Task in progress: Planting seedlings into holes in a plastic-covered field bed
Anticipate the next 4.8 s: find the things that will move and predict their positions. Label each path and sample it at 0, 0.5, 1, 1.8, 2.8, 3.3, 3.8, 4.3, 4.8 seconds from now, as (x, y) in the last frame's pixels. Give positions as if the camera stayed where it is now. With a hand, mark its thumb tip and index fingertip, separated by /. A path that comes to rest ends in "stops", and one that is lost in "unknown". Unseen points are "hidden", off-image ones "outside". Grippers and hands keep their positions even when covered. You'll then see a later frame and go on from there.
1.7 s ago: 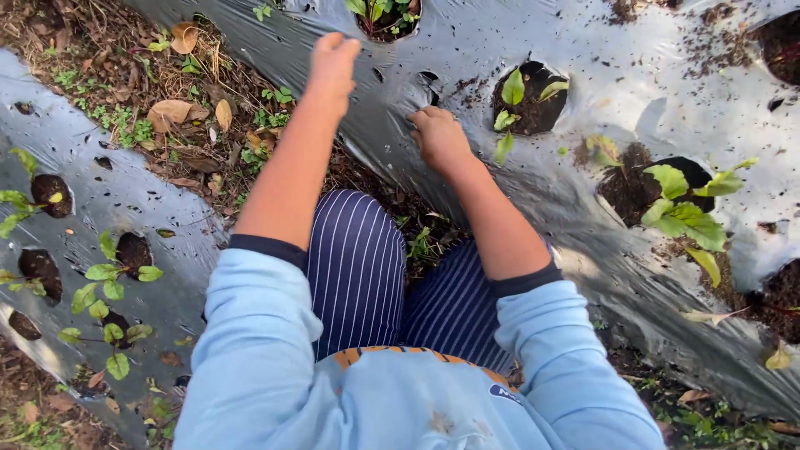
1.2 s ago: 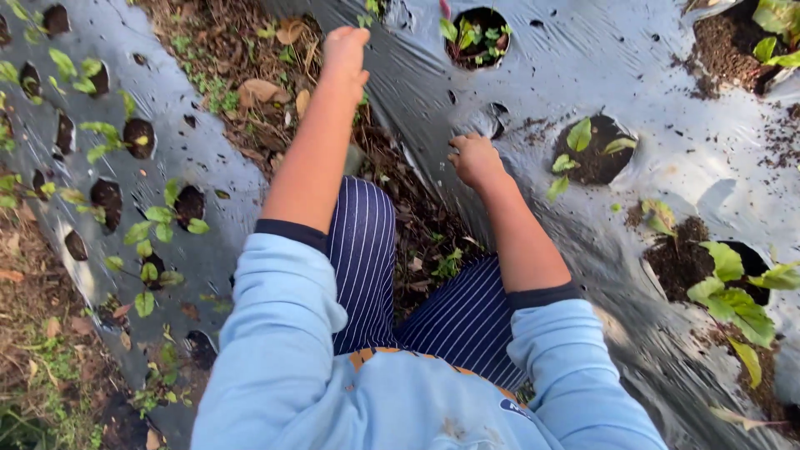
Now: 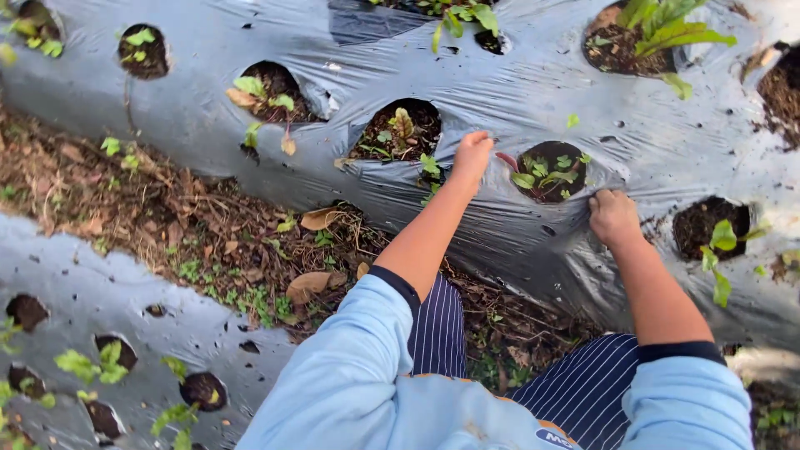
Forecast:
leafy green weed bunch: (430, 169) (430, 169) (439, 158) (520, 128) (627, 166) (578, 164) (572, 166) (594, 164) (584, 191)
small red-stemmed beet seedling: (525, 177) (525, 177) (525, 177) (525, 177) (525, 177) (525, 177) (540, 187) (543, 206) (545, 224)
left hand: (492, 142)/(485, 133) (453, 114)/(460, 97) (419, 168)/(425, 161) (442, 181)/(443, 160) (504, 169)/(506, 163) (521, 189)/(524, 185) (525, 189)/(536, 186) (536, 184)/(538, 179) (546, 204)/(547, 194)
right hand: (590, 198)/(600, 204) (598, 188)/(601, 196) (449, 188)/(448, 164) (509, 135)/(507, 136) (619, 180)/(622, 187) (585, 176)/(587, 170) (589, 189)/(600, 177) (579, 197)/(606, 176) (580, 207)/(585, 196)

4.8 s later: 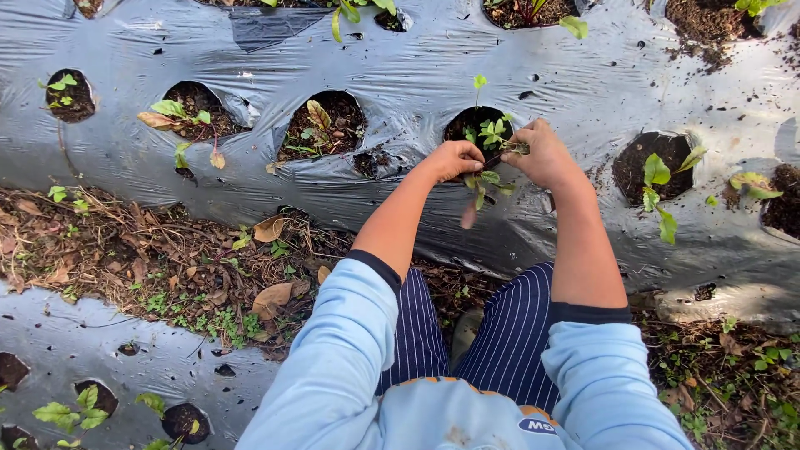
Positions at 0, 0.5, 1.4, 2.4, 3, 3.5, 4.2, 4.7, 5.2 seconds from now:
leafy green weed bunch: (512, 144) (552, 96) (515, 88) (513, 77) (534, 73) (542, 73) (455, 118) (533, 98) (531, 104)
small red-stemmed beet seedling: (484, 184) (486, 194) (501, 175) stops
left hand: (482, 165)/(482, 156) (493, 173)/(493, 170) (477, 139)/(478, 133) (469, 115)/(466, 120) (496, 119)/(492, 114) (500, 117)/(499, 114) (454, 125)/(455, 119) (465, 138)/(469, 132) (509, 133)/(504, 116)
right hand: (505, 158)/(509, 146) (528, 113)/(538, 106) (494, 102)/(510, 93) (509, 92)/(506, 93) (533, 83)/(527, 95) (535, 87)/(526, 98) (465, 136)/(466, 123) (515, 113)/(515, 105) (529, 113)/(543, 108)

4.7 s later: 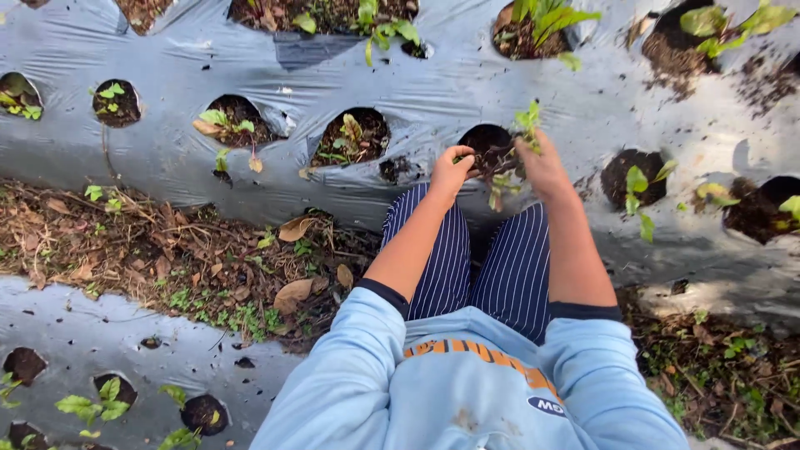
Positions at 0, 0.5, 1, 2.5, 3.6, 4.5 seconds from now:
leafy green weed bunch: (529, 125) (525, 129) (516, 121) (380, 165) hidden hidden
small red-stemmed beet seedling: (500, 188) (500, 188) (500, 188) (500, 188) (500, 188) (469, 164)
left hand: (471, 157)/(473, 152) (506, 153)/(501, 138) (489, 142)/(488, 139) (376, 166)/(389, 164) (329, 220)/(336, 211) (460, 170)/(466, 163)
right hand: (514, 137)/(514, 130) (524, 137)/(535, 133) (511, 130)/(513, 131) (389, 179)/(395, 170) (461, 122)/(450, 126) (488, 139)/(508, 126)

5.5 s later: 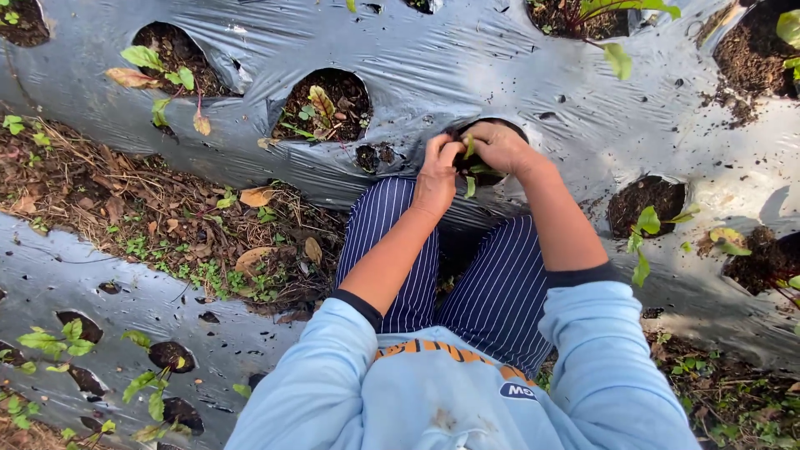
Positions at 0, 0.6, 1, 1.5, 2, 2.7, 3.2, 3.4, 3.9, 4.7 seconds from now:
left hand: (451, 166)/(463, 147) (466, 171)/(468, 162) (461, 165)/(470, 147) (505, 29)/(509, 9) (529, 1)/(524, 4) (555, 11)/outside (540, 1)/outside outside outside (547, 20)/(555, 2)
right hand: (467, 140)/(461, 138) (491, 173)/(488, 155) (503, 174)/(500, 153) (545, 34)/(560, 20) (579, 77)/(581, 79) (606, 11)/(605, 7) outside outside outside (584, 30)/(614, 27)

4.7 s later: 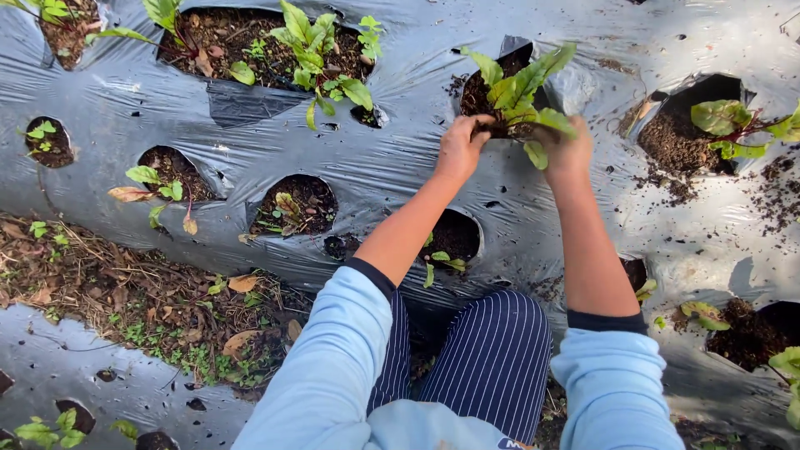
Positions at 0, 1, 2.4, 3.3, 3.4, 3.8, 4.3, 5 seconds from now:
left hand: (486, 131)/(490, 117) (464, 127)/(469, 120) (413, 158)/(413, 151) (247, 319)/(251, 312) (233, 345)/(240, 338) (250, 400)/(267, 392) (173, 346)/(188, 328) (287, 234)/(286, 219)
right hand: (525, 133)/(551, 129) (546, 125)/(551, 118) (493, 161)/(494, 154) (266, 313)/(259, 309) (247, 351)/(234, 342) (280, 310)/(269, 298) (355, 203)/(346, 196) (335, 231)/(331, 227)

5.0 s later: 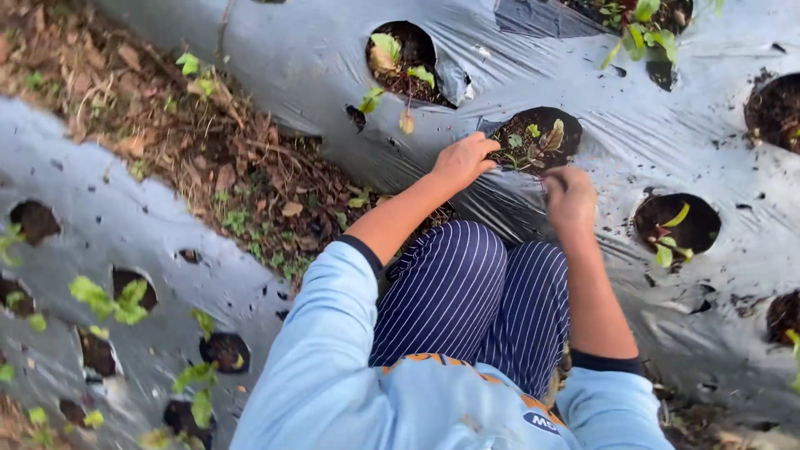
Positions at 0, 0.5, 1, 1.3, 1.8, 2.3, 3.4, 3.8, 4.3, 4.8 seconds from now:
left hand: (495, 164)/(501, 149) (501, 154)/(496, 153) (502, 160)/(501, 160) (485, 160)/(484, 158) (438, 145)/(438, 141) (506, 168)/(509, 166) (500, 154)/(500, 153) (502, 168)/(503, 165) (532, 143)/(535, 131) (510, 155)/(518, 152)
right hand: (549, 178)/(545, 173) (516, 156)/(523, 159) (524, 152)/(546, 146) (530, 144)/(533, 141) (541, 134)/(545, 126) (580, 187)/(572, 176) (534, 173)/(538, 166) (553, 144)/(554, 131) (546, 177)/(546, 174) (547, 153)/(550, 148)

